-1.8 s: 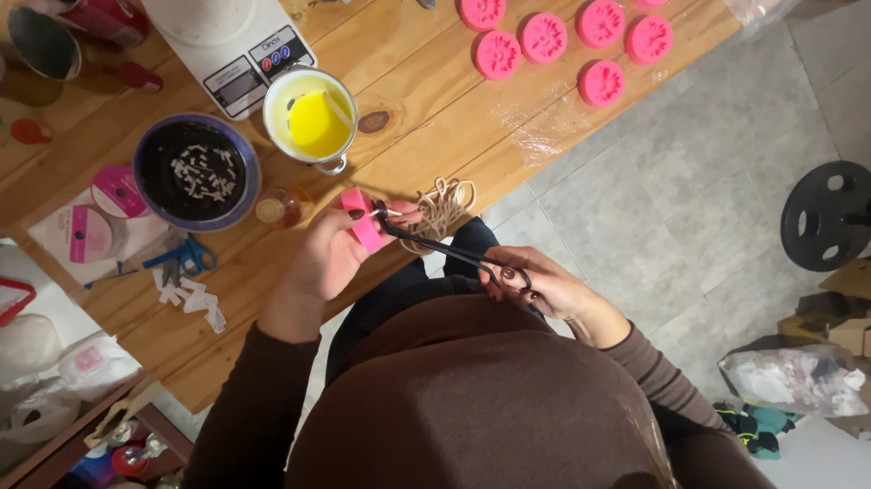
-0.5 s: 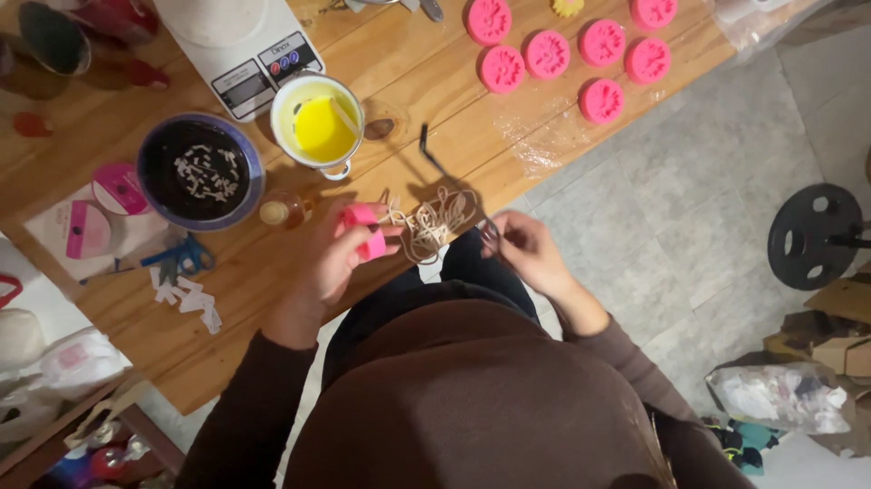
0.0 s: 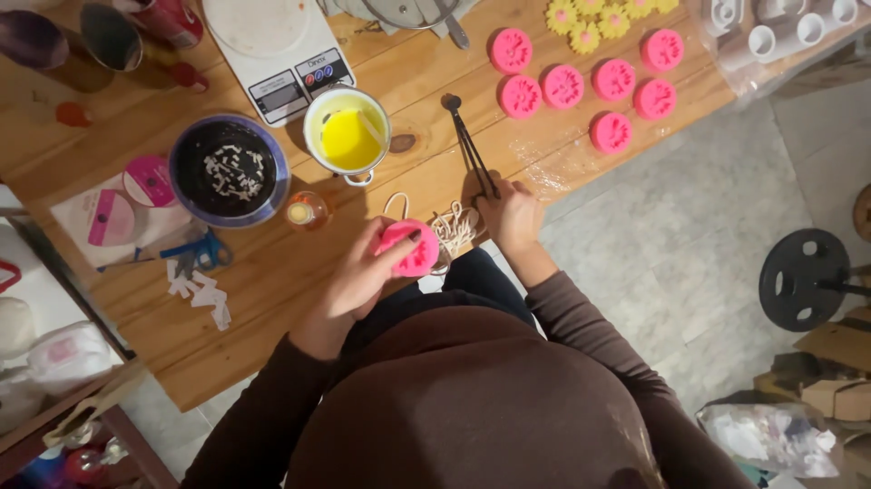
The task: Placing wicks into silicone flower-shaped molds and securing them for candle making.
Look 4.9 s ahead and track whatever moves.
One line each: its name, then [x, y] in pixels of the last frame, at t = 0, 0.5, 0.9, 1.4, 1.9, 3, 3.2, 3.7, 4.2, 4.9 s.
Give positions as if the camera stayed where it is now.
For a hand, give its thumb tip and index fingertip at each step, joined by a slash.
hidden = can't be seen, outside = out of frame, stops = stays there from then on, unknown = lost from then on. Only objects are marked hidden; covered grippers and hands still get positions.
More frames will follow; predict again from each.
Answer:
pink silicone flower mold: [410, 249] [456, 228] [472, 234] [474, 236] [476, 236] [475, 238] [490, 241] [491, 234] [484, 233] [480, 227]
left hand: [410, 239]/[407, 231] [424, 227]/[436, 222] [453, 245]/[456, 221] [452, 239]/[451, 223] [458, 239]/[461, 224] [449, 236]/[459, 218] [452, 236]/[464, 204] [471, 254]/[472, 219] [456, 247]/[465, 235] [439, 224]/[457, 221]
right hand: [482, 197]/[492, 173] [476, 244]/[477, 228] [485, 255]/[486, 225] [483, 247]/[489, 224] [487, 246]/[492, 232] [484, 251]/[495, 229] [498, 248]/[510, 233] [496, 245]/[509, 223] [487, 242]/[499, 229] [499, 238]/[504, 219]

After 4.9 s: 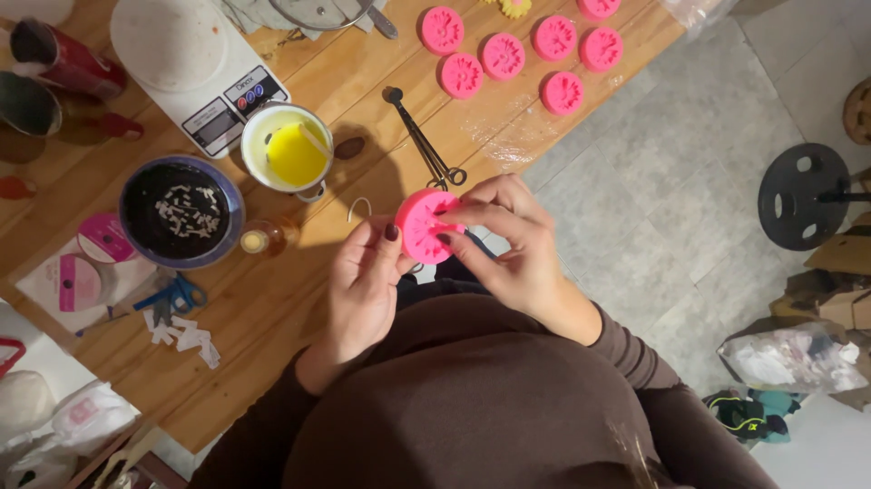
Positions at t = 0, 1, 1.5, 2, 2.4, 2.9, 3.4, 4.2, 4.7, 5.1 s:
pink silicone flower mold: [429, 225] [434, 240] [456, 235] [500, 176] [501, 122] [492, 118] [493, 121] [499, 117] [497, 108] [497, 108]
pink silicone flower mold: [562, 92] [562, 92] [562, 92] [562, 92] [562, 92] [562, 92] [562, 92] [555, 105] [469, 213] [334, 263]
left hand: [388, 230]/[408, 222] [405, 231]/[419, 233] [433, 225]/[443, 229] [479, 175]/[485, 174] [476, 128]/[477, 115] [489, 126]/[488, 114] [483, 129]/[484, 123] [494, 128]/[491, 120] [464, 237]/[457, 215] [315, 282]/[318, 264]
right hand: [449, 234]/[448, 215] [446, 250]/[437, 233] [468, 241]/[468, 232] [512, 180]/[520, 169] [520, 131]/[511, 124] [511, 132]/[515, 120] [534, 140]/[531, 128] [566, 113]/[574, 115] [474, 199]/[473, 199] [353, 204]/[348, 190]

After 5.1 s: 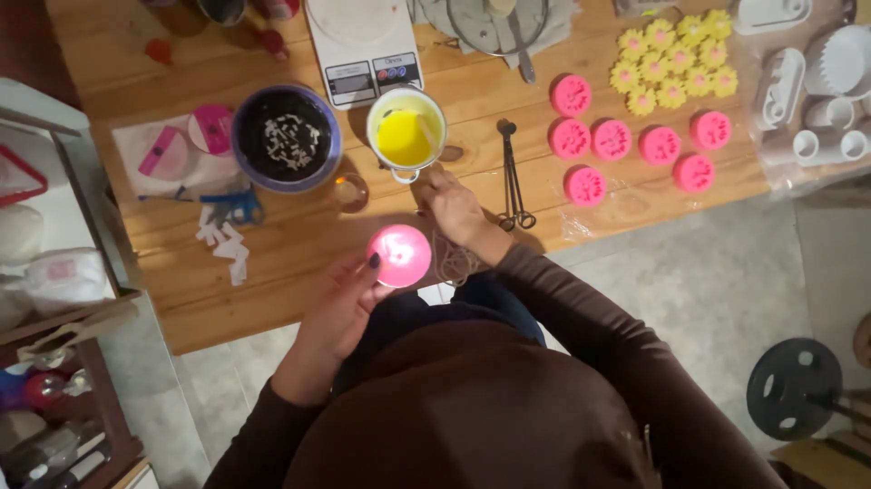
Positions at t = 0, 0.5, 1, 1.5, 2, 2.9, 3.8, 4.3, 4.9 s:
pink silicone flower mold: [400, 255] [438, 238] [461, 255] [461, 266] [421, 250] [401, 233] [397, 231] [393, 239] [380, 242]
tangled white wick string: [453, 259] [453, 259] [453, 259] [453, 259] [453, 259] [454, 258] [454, 260] [476, 233] [456, 256]
left hand: [372, 264]/[379, 250] [409, 250]/[423, 236] [436, 283]/[440, 254] [443, 293]/[444, 268] [402, 263]/[407, 248] [384, 253]/[385, 235] [385, 261]/[382, 245] [385, 265]/[384, 249] [370, 266]/[366, 252]
right hand: [421, 211]/[423, 197] [504, 247]/[504, 235] [470, 295]/[476, 274] [464, 307]/[477, 286] [458, 220]/[460, 218] [468, 244]/[473, 238] [405, 262]/[411, 250] [404, 269]/[408, 260] [409, 131]/[409, 116]

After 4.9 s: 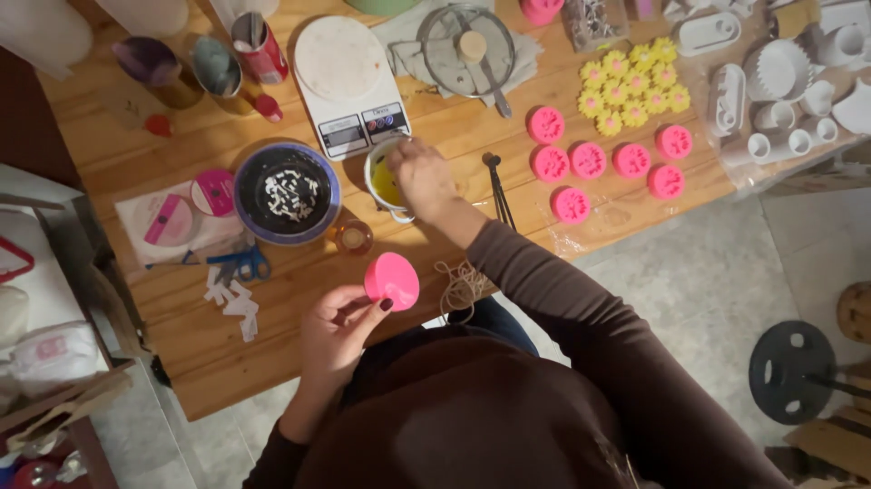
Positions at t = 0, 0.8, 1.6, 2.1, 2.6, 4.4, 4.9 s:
right hand: [401, 176]/[400, 163] [467, 273]/[463, 263] [463, 282]/[459, 270] [476, 274]/[474, 255] [460, 257]/[471, 251] [396, 11]/[415, 5] [409, 16]/outside

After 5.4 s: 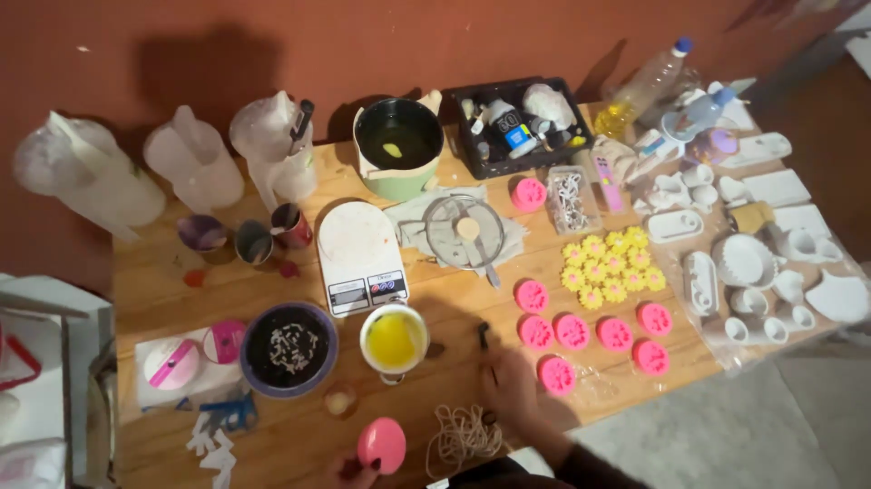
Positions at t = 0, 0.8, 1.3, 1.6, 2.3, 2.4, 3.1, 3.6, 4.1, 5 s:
pink silicone flower mold: [381, 444] [370, 441] [372, 451] [383, 453] [379, 456] [380, 458] [391, 449] [426, 433] [444, 436] [448, 458]
tangled white wick string: [464, 435] [464, 435] [464, 435] [466, 429] [464, 426] [460, 427] [467, 430] [466, 441] [481, 422] [473, 422]
left hand: [375, 472]/[365, 466] [356, 463]/[354, 445] [353, 467]/[351, 454] [368, 467]/[367, 454] [363, 472]/[363, 459] [365, 472]/[365, 460] [370, 462]/[373, 444] [403, 456]/[404, 428] [416, 447]/[424, 425] [428, 486]/[429, 442]
right hand: [485, 367]/[485, 359] [465, 432]/[469, 431] [527, 438]/[526, 434] [465, 471]/[469, 464] [460, 464]/[459, 456] [477, 427]/[477, 429] [492, 423]/[491, 415] [486, 447]/[474, 415] [464, 459]/[467, 456] [459, 474]/[469, 451]

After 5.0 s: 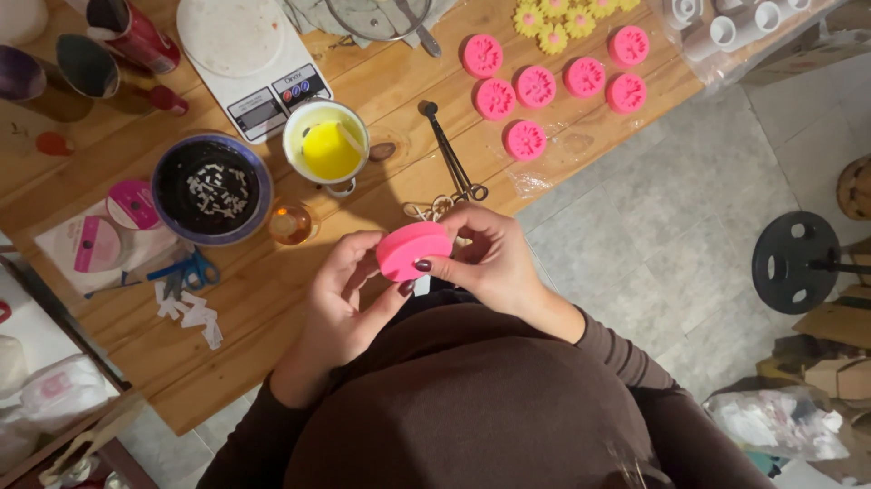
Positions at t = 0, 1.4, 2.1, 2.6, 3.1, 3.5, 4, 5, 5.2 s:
pink silicone flower mold: [414, 251] [439, 351] [448, 361] [439, 360] [440, 373] [435, 368] [439, 371] [457, 401] [452, 401]
tangled white wick string: [435, 212] [437, 226] [431, 226] [430, 226] [432, 224] [431, 224] [433, 229] stops
left hand: [399, 281]/[390, 242] [417, 368]/[408, 374] [411, 373]/[412, 382] [420, 379]/[404, 372] [416, 388]/[406, 379] [418, 379]/[405, 377] [417, 393]/[406, 377] [425, 429]/[430, 405] [423, 429]/[424, 408]
right hand: [428, 262]/[435, 239] [454, 355]/[458, 325] [463, 367]/[466, 331] [458, 351]/[468, 342] [464, 347]/[458, 337] [449, 362]/[449, 351] [453, 362]/[453, 352] [474, 398]/[467, 386] [470, 400]/[465, 386]

